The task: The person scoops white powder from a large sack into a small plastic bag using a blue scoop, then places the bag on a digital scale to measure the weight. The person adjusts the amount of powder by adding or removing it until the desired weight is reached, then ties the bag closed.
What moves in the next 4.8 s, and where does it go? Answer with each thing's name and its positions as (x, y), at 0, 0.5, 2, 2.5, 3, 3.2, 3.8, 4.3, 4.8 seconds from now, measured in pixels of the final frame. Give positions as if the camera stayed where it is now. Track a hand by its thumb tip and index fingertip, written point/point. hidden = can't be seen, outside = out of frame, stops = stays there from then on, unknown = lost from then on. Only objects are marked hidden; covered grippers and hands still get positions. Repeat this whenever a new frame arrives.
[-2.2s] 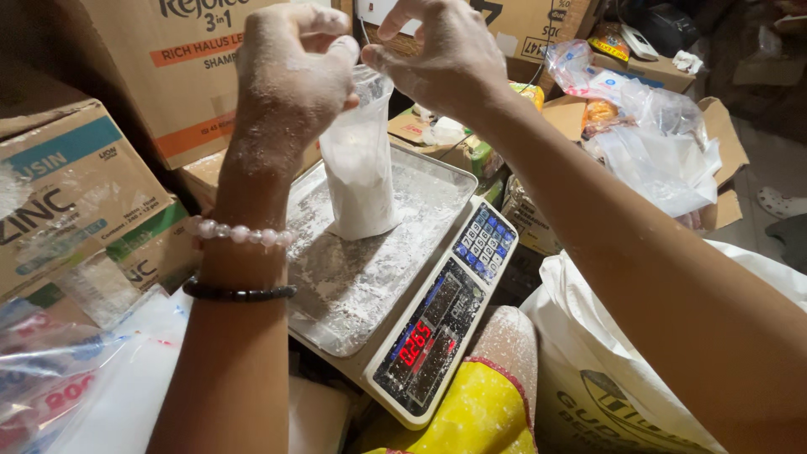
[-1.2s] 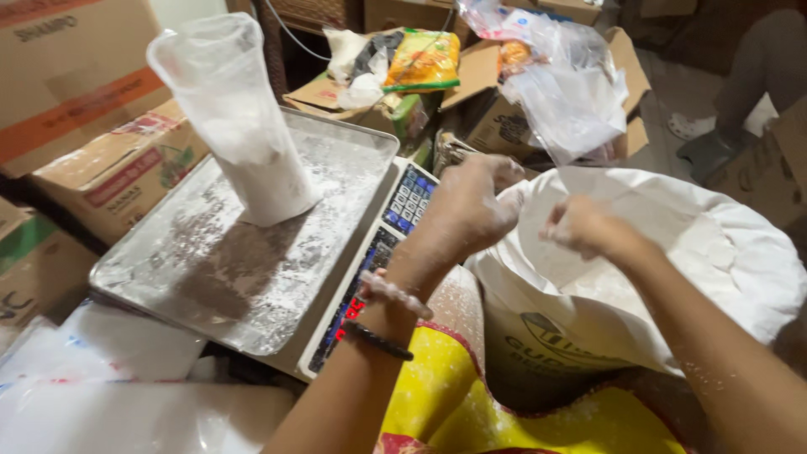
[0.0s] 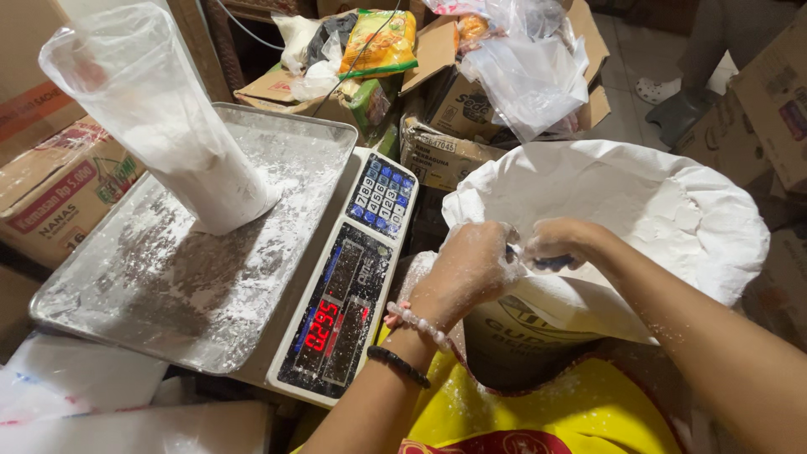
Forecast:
small clear plastic bag of white powder: (171, 131) (171, 131) (171, 131) (184, 143) (196, 141) (194, 144) (182, 148) (170, 141) (170, 141)
blue plastic scoop: (551, 261) (531, 234) hidden (149, 109) (174, 119) (172, 112) (178, 88) (170, 71) (154, 41)
left hand: (516, 266)/(515, 242) (508, 250)/(509, 232) (86, 184)/(56, 135) (119, 160)/(144, 158) (136, 140)/(147, 123) (125, 133)/(121, 111) (84, 115)/(86, 91) (57, 105)/(30, 64) (12, 92)/outside
right hand: (527, 256)/(539, 267) (558, 226)/(564, 236) unknown

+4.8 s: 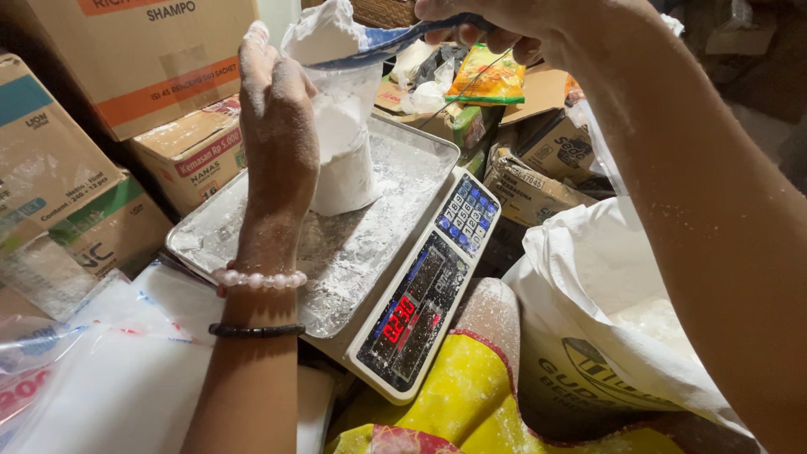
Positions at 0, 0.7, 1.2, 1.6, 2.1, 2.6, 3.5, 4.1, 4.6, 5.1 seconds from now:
blue plastic scoop: (381, 42) (418, 11) (424, 10) (445, 15) (524, 78) (594, 142) (680, 247) (693, 289) (688, 280) (667, 274)
left hand: (280, 59)/(267, 22) (277, 51)/(262, 8) (284, 54)/(265, 8) (287, 60)/(273, 4) (378, 108)/(387, 59) (477, 145)/(485, 113) (597, 192)/(602, 195) (613, 220)/(609, 235) (612, 224)/(604, 231) (604, 225)/(600, 223)
right hand: (425, 20)/(444, 47) outside/(510, 22) outside/(508, 22) outside/(516, 37) (581, 65)/(586, 94) (649, 139)/(647, 159) (728, 257)/(724, 283) (723, 306)/(726, 320) (715, 314)/(722, 309) (700, 311)/(705, 304)

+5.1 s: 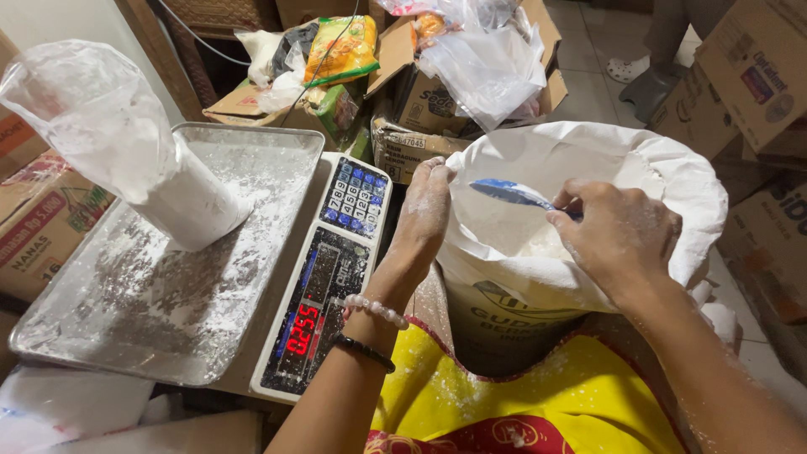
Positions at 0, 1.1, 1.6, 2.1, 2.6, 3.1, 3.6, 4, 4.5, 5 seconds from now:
small clear plastic bag of white powder: (127, 154) (127, 154) (127, 154) (127, 154) (127, 154) (149, 162) (147, 161) (127, 164) stops
blue plastic scoop: (518, 194) (505, 189) (389, 195) (183, 86) (48, 84) (102, 143) (107, 157) (82, 120) (54, 68) (68, 72)
left hand: (441, 170)/(449, 167) (376, 186)/(381, 168) (268, 175)/(286, 161) (112, 205)/(136, 182) (40, 198)/(65, 184) (48, 170)/(84, 178) (46, 159)/(80, 166) (5, 156)/(75, 153) outside/(20, 126) outside/(30, 123)
right hand: (552, 219)/(557, 210) (542, 212)/(558, 206) (438, 193)/(454, 204) (246, 59)/(276, 62) (5, 24)/outside (61, 47)/(56, 26) (95, 93)/(121, 86) (85, 74)/(115, 64) (84, 24)/(132, 20) (113, 31)/(154, 28)

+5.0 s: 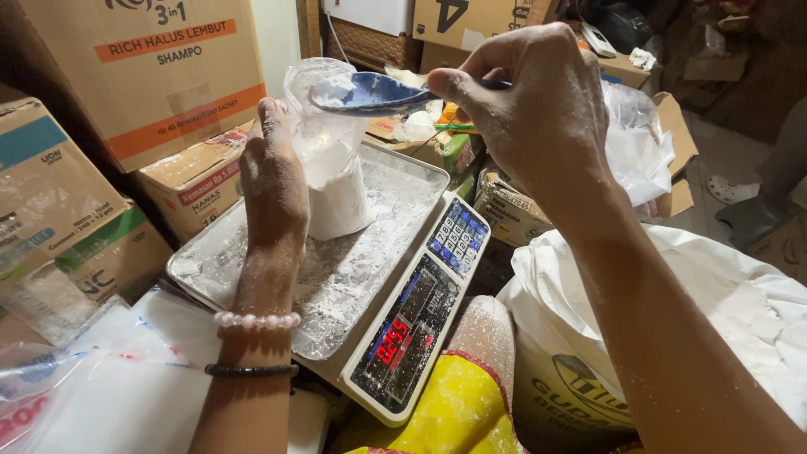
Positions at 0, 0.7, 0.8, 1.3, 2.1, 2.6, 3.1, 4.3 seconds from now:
blue plastic scoop: (386, 96) (413, 126) (417, 130) (436, 155) (488, 201) (506, 219) (539, 247) (673, 292)
left hand: (261, 101)/(304, 114) (295, 130)/(334, 145) (298, 132)/(335, 144) (323, 140)/(351, 144) (397, 168)/(410, 173) (430, 181)/(438, 182) (475, 200)/(486, 217) (572, 250)/(554, 244)
right hand: (435, 79)/(454, 82) (469, 118)/(480, 129) (470, 124)/(481, 136) (497, 159)/(504, 168) (548, 211)/(551, 215) (568, 239)/(570, 242) (599, 270)/(600, 282) (727, 325)/(731, 338)

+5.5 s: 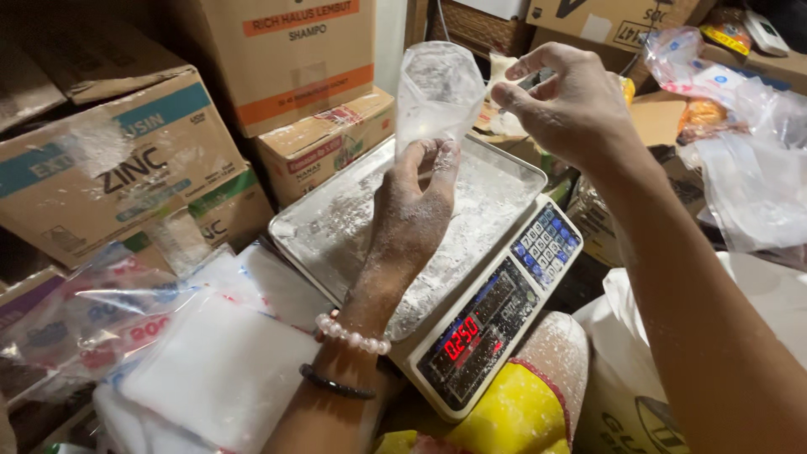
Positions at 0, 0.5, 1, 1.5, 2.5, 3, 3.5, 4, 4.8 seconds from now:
small clear plastic bag of white powder: (432, 126) (427, 138) (426, 141) (424, 141) (423, 141) (425, 143) (426, 142) (424, 166) (432, 191)
left hand: (451, 149)/(451, 151) (401, 118)/(396, 51) (393, 115)/(406, 106) (394, 103)/(402, 98) (397, 71)/(394, 74) (387, 78)/(382, 88) (385, 78)/(378, 80) (416, 59)/(402, 52) (447, 141)/(441, 132)
right hand: (499, 92)/(518, 80) (446, 84)/(472, 72) (475, 72)/(476, 68) (467, 64)/(475, 56) (468, 51)/(474, 39) (469, 41)/(469, 34) (506, 8)/(491, 12) (395, 165)/(399, 125) (379, 142)/(401, 130)

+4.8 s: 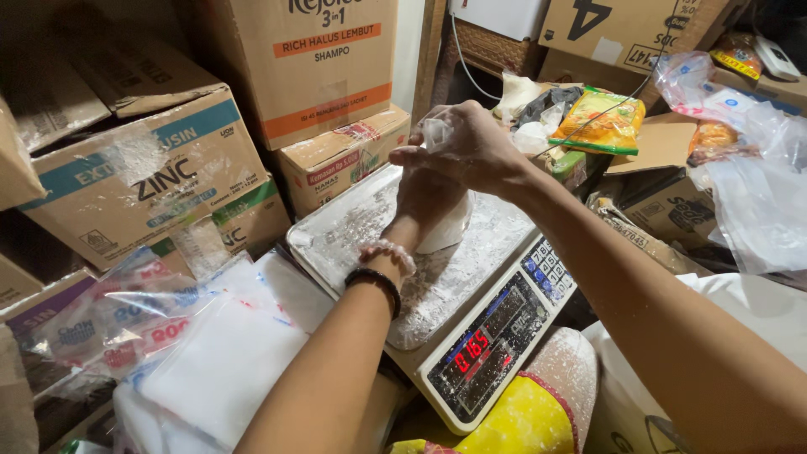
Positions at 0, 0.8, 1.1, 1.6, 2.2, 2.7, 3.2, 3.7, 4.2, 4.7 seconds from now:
small clear plastic bag of white powder: (448, 208) (450, 216) (449, 224) (452, 230) (454, 230) (452, 228) (455, 234) (452, 235) (445, 222) (452, 190)
left hand: (464, 160)/(457, 150) (454, 148)/(446, 169) (466, 158)/(450, 166) (461, 141)/(446, 165) (465, 146)/(450, 146) (463, 138)/(455, 160) (459, 145)/(453, 160) (465, 160)/(458, 163) (479, 184)/(469, 195) (483, 149)/(481, 129)
right hand: (401, 161)/(421, 150) (449, 147)/(434, 147) (449, 137)/(439, 144) (450, 129)/(441, 153) (446, 129)/(431, 163) (447, 143)/(421, 165) (444, 148)/(434, 168) (459, 182)/(429, 145) (491, 169)/(504, 163) (485, 104)/(479, 104)

